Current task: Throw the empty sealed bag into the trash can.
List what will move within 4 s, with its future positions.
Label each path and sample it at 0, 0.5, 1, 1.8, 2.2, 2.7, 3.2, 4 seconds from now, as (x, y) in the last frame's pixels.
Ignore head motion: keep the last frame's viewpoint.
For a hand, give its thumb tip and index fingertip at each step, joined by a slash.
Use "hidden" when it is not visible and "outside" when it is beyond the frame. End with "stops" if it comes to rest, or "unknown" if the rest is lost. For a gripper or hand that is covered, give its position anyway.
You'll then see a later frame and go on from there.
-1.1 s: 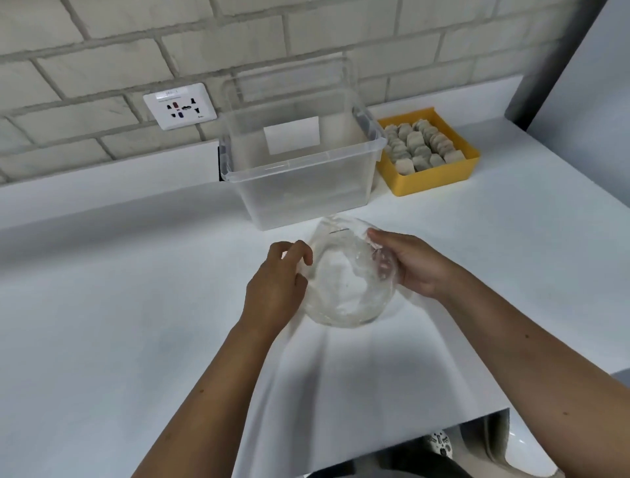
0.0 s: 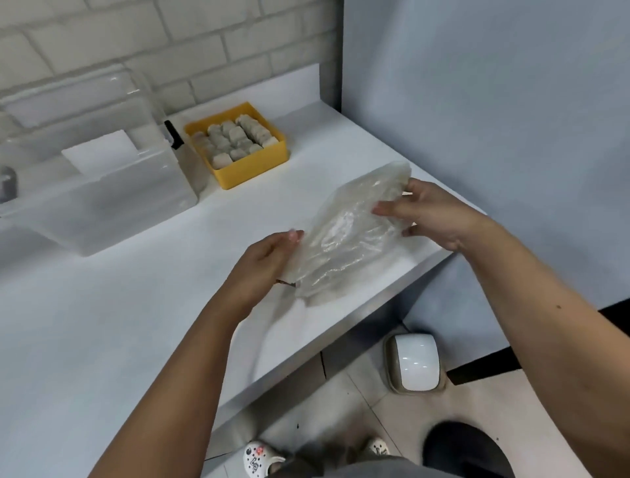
empty clear plastic bag: (349, 231) (483, 285) (471, 360) (449, 406) (448, 399) (427, 382) hidden hidden
white trash can swing lid: (417, 362) (417, 362) (417, 362) (427, 361) (425, 350) (422, 347) (422, 347) (420, 359)
left hand: (300, 230)/(309, 233) (450, 294)/(437, 288) (429, 355)/(421, 337) (426, 361)/(421, 330) (416, 362)/(416, 329) (410, 357)/(415, 330) (410, 357)/(414, 330) (406, 357)/(412, 336)
right hand: (372, 207)/(371, 192) (520, 259)/(503, 253) (497, 360)/(500, 360) (464, 409)/(470, 415) (461, 400)/(463, 407) (432, 376)/(446, 385) (427, 382)/(433, 377) (428, 373)/(442, 353)

